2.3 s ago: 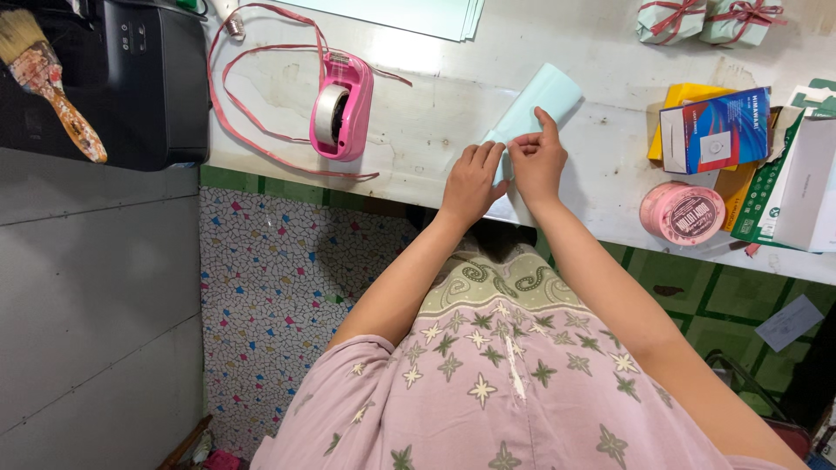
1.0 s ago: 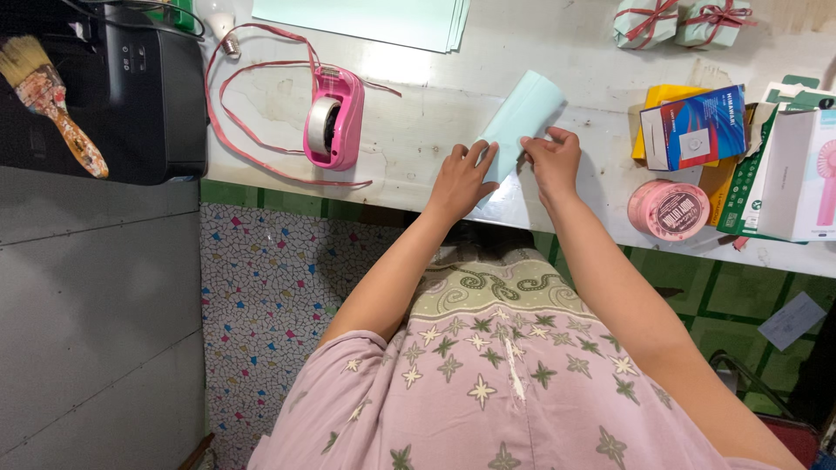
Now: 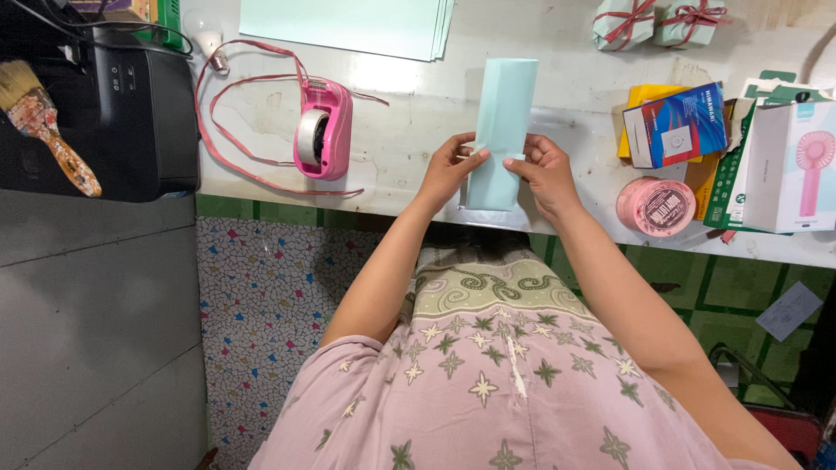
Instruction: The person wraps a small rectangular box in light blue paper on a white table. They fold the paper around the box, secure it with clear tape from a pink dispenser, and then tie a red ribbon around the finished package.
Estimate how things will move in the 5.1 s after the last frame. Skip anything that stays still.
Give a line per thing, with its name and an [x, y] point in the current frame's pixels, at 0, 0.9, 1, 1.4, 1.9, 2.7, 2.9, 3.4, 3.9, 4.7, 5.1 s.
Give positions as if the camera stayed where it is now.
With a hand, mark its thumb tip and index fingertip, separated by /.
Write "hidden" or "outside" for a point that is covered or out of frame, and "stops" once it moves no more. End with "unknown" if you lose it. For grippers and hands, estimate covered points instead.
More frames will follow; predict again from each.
box wrapped in light blue paper: [502, 134] [500, 157] [500, 157] [506, 159] [497, 153] [501, 175] [500, 171] [498, 159] [494, 181] [490, 202] [500, 198]
left hand: [486, 154]/[478, 138] [493, 176]/[494, 160] [493, 176]/[495, 160] [494, 175]/[494, 168] [485, 159]/[489, 151] [490, 193]/[495, 145] [489, 190]/[492, 144] [489, 178]/[488, 164] [481, 169]/[482, 167] [471, 175]/[480, 172] [469, 192]/[489, 173]
right hand: [507, 161]/[514, 138] [509, 175]/[505, 155] [509, 176]/[505, 157] [512, 173]/[510, 164] [542, 153]/[534, 147] [523, 167]/[526, 168] [518, 151]/[528, 163] [510, 172]/[508, 165] [509, 179]/[506, 164] [525, 198]/[503, 175] [519, 164]/[511, 162]

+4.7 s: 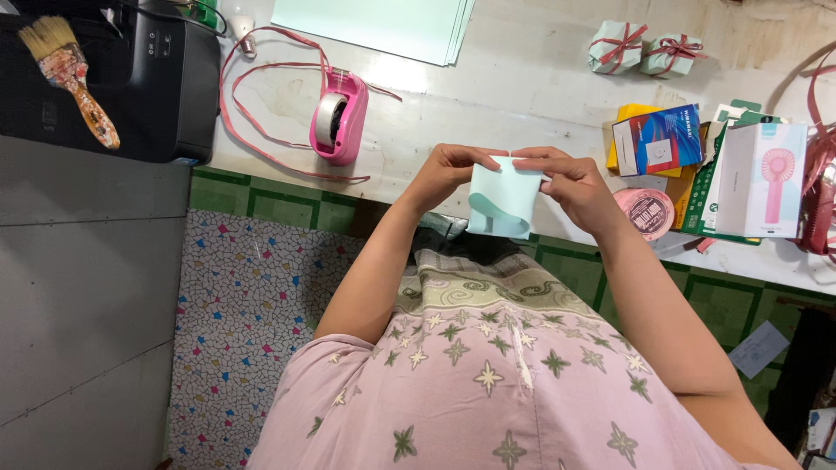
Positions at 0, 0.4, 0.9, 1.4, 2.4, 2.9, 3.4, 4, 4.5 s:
box wrapped in light blue paper: [504, 193] [512, 193] [511, 191] [499, 168] [530, 157] [523, 168] [516, 199] [505, 169] [457, 151]
left hand: [486, 169]/[496, 167] [483, 186]/[503, 170] [509, 178]/[503, 170] [496, 155]/[489, 145] [508, 138]/[514, 157] [507, 159]/[517, 143] [510, 181]/[511, 172] [486, 181]/[490, 157] [442, 155]/[454, 171]
right hand: [539, 189]/[520, 166] [532, 161]/[523, 161] [531, 160]/[527, 150] [525, 202]/[515, 168] [538, 180]/[528, 163] [557, 141]/[541, 161] [518, 174]/[516, 167] [510, 184]/[510, 161] [467, 178]/[456, 163]

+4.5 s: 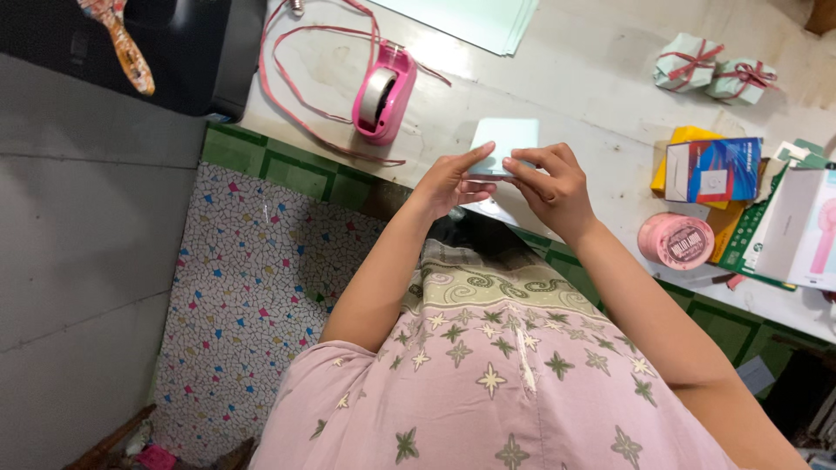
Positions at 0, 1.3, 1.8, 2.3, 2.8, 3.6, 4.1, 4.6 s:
box wrapped in light blue paper: [503, 148] [353, 97] [355, 96] [357, 96] [357, 97] [357, 100] [366, 100] [402, 91]
piece of clear tape: hidden hidden hidden hidden [422, 55] [422, 52] [421, 52] [464, 70]
left hand: [486, 149]/[492, 166] [364, 125]/[367, 128] [364, 122]/[369, 127] [366, 123]/[369, 128] [367, 124]/[370, 129] [367, 126]/[370, 128] [372, 127]/[377, 129] [409, 116]/[410, 115]
right hand: [510, 177]/[504, 161] [407, 56]/[396, 62] [415, 64]/[405, 60] [412, 63]/[410, 51] [424, 47]/[420, 46] [425, 46]/[420, 32] [427, 36]/[431, 29] [471, 57]/[471, 51]

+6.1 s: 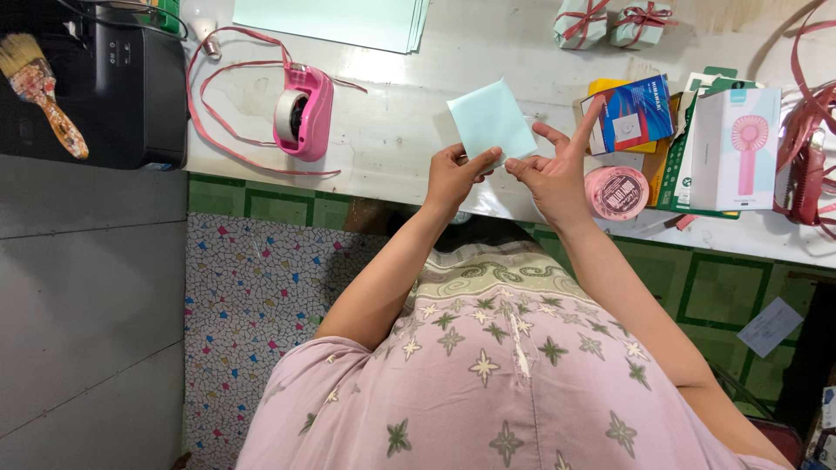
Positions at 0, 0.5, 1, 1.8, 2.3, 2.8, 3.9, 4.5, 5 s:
box wrapped in light blue paper: [492, 124] [495, 121] [498, 127] [503, 131] [506, 128] [510, 144] [517, 141] [509, 128] [499, 122]
piece of clear tape: [508, 163] [507, 160] [509, 160] [519, 159] [516, 161] [527, 158] [550, 143] [524, 151] [518, 154]
left hand: [496, 151]/[491, 154] [497, 151]/[494, 151] [497, 149]/[495, 154] [505, 148]/[499, 158] [501, 142]/[500, 154] [501, 143]/[484, 125] [504, 162]/[526, 146] [496, 156]/[518, 144] [499, 164]/[512, 152]
right hand: [512, 165]/[603, 100] [508, 165]/[596, 98] [505, 167]/[558, 100] [517, 167]/[524, 145] [516, 173]/[516, 168] [522, 173]/[552, 132] [557, 141]/[565, 128] [535, 147]/[599, 84] [526, 155]/[588, 85]

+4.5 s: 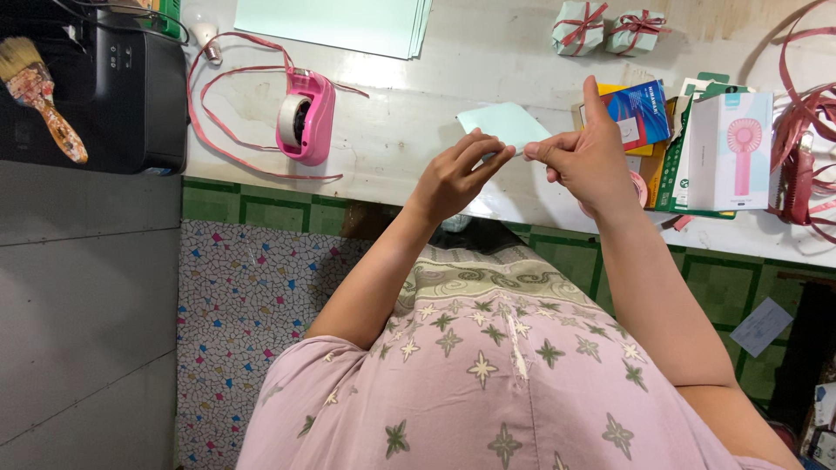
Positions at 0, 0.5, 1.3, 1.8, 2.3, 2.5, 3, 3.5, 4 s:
box wrapped in light blue paper: [504, 128] [494, 123] [498, 123] [506, 132] [509, 142] [509, 141] [515, 144] [512, 168] [521, 148]
piece of clear tape: [520, 151] [514, 154] [510, 138] hidden hidden hidden hidden hidden hidden
left hand: [492, 156]/[514, 143] [495, 164]/[508, 152] [496, 151]/[503, 140] [503, 150]/[508, 141] [505, 153]/[506, 140] [508, 150]/[505, 134] [493, 131]/[485, 111] [494, 147]/[491, 138] [492, 157]/[492, 170]
right hand: [530, 146]/[592, 83] [522, 155]/[582, 85] [506, 144]/[527, 109] [514, 152]/[512, 133] [515, 155]/[512, 130] [517, 153]/[513, 126] [528, 154]/[536, 118] [528, 163]/[519, 143] [538, 149]/[541, 132]

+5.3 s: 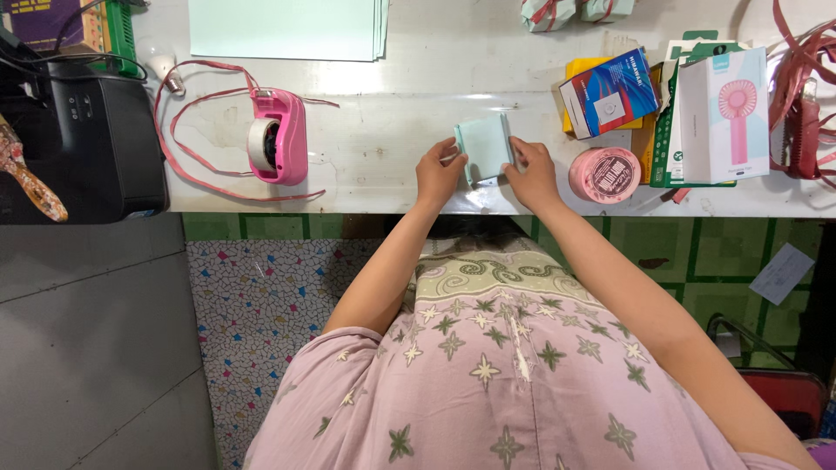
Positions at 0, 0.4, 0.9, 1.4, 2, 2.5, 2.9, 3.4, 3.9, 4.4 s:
red ribbon strip: [172, 125] [172, 125] [172, 125] [172, 125] [175, 141] [172, 152] [214, 120] [265, 147] [274, 163] [281, 160]
left hand: [465, 156]/[452, 139] [422, 150]/[413, 132] [298, 171]/[292, 160] [272, 173]/[261, 160] [271, 170]/[266, 158] [283, 150]/[271, 129] [385, 143]/[378, 119] [451, 151]/[458, 146] [455, 151]/[466, 145] [472, 156]/[479, 158]
right hand: [505, 167]/[512, 138] [486, 156]/[485, 122] [406, 160]/[391, 126] [362, 138]/[340, 108] [350, 123]/[337, 105] [322, 102]/[318, 88] [406, 130]/[393, 98] [465, 141]/[473, 107] [473, 152]/[477, 122] [487, 147]/[488, 152]

